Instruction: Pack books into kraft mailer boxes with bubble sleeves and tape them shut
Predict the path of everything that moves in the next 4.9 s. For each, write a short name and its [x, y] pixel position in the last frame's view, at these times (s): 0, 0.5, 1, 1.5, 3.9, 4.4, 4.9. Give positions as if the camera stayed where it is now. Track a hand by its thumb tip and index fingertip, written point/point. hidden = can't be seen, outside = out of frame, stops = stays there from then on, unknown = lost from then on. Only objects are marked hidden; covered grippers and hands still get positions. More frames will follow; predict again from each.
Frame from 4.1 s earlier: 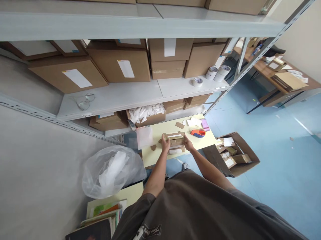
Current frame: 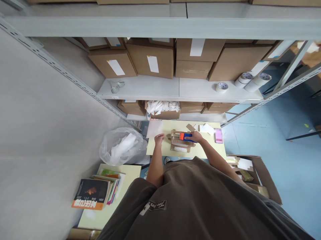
small kraft cardboard box: [180, 143] [180, 144] [181, 144] [183, 140] [182, 126] [183, 129] [184, 130]
orange and blue tape dispenser: [186, 137] [186, 137] [185, 136] [195, 138] [209, 145] stops
right hand: [185, 138]/[189, 138] [184, 138]/[188, 137] [183, 138]/[189, 137] [195, 139]/[200, 139] [192, 130]/[193, 126] [192, 132]/[193, 130] [197, 138]/[197, 130]

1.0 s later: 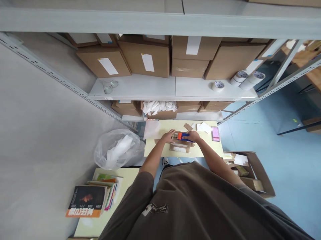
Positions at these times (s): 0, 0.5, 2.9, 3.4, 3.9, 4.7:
small kraft cardboard box: [179, 144] [181, 140] [180, 127] [181, 129] stops
orange and blue tape dispenser: [184, 136] [194, 137] [207, 144] stops
left hand: [174, 144]/[176, 130] [174, 143]/[176, 131] [171, 130]/[168, 125] [173, 136]/[171, 131] [170, 136]/[168, 130] [181, 141]/[185, 139]
right hand: [182, 138]/[187, 137] [193, 139]/[199, 138] [190, 129]/[190, 126] [190, 132]/[191, 130] [195, 137]/[195, 129] [184, 132]/[185, 128]

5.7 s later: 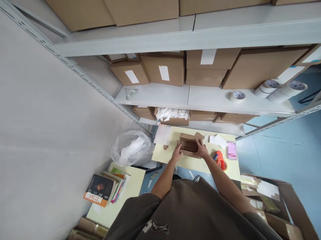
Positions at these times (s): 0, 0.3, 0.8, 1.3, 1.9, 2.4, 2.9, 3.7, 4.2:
book in white bubble sleeve: [162, 135] [162, 135] [162, 134] [160, 134] [170, 134] [190, 141] [191, 141] [192, 144] hidden
left hand: [182, 154]/[181, 144] [181, 152]/[180, 143] [159, 139]/[157, 134] [157, 137]/[157, 135] [165, 137]/[165, 132] [181, 152]/[180, 146] [179, 148]/[175, 144] [181, 145]/[180, 142] [181, 154]/[179, 152]
right hand: [194, 154]/[196, 139] [192, 151]/[194, 139] [163, 136]/[165, 133] unknown

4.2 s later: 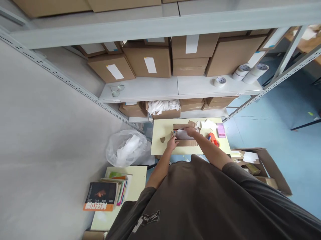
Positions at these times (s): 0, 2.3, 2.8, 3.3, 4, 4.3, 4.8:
left hand: [179, 142]/[177, 140] [175, 137]/[171, 131] [181, 144]/[177, 135] [176, 136]/[175, 133] [176, 136]/[176, 130] stops

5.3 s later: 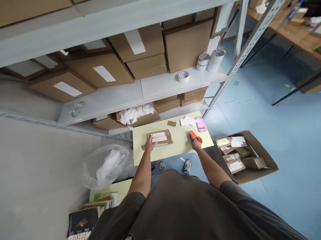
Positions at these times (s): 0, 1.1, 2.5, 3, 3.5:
small kraft cardboard box: [160, 138] [159, 143] [156, 144] [156, 144] hidden
orange and blue tape dispenser: [194, 137] [163, 140] stops
left hand: [159, 142]/[153, 135] [158, 142]/[153, 136] [140, 137]/[143, 139] [143, 140]/[144, 144] unknown
right hand: [192, 142]/[193, 140] [162, 142]/[164, 140] [164, 141]/[170, 140] [162, 140]/[168, 139] [161, 141]/[167, 139]

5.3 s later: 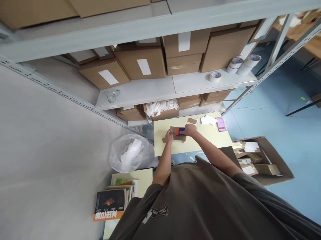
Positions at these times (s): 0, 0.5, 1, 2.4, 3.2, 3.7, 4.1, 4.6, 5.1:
small kraft cardboard box: [177, 134] [192, 133] [177, 133] [189, 131] [186, 130] [185, 130] [186, 131] [183, 125] [180, 128]
orange and blue tape dispenser: [182, 131] [216, 135] [185, 132] [201, 131] [205, 129] [202, 134] [210, 136] stops
left hand: [173, 130]/[173, 129] [185, 131]/[184, 128] [167, 128]/[167, 128] [178, 130]/[175, 129] [178, 127]/[178, 129] [176, 127]/[175, 130] [177, 127]/[175, 128] [178, 127]/[176, 124] [177, 136]/[176, 134]
right hand: [178, 135]/[185, 130] [212, 135]/[220, 135] [185, 133]/[191, 133] [200, 130]/[207, 131] [201, 131]/[208, 128] [201, 133]/[203, 132] [200, 133]/[201, 133] [189, 129]/[190, 125] [187, 139]/[187, 132]

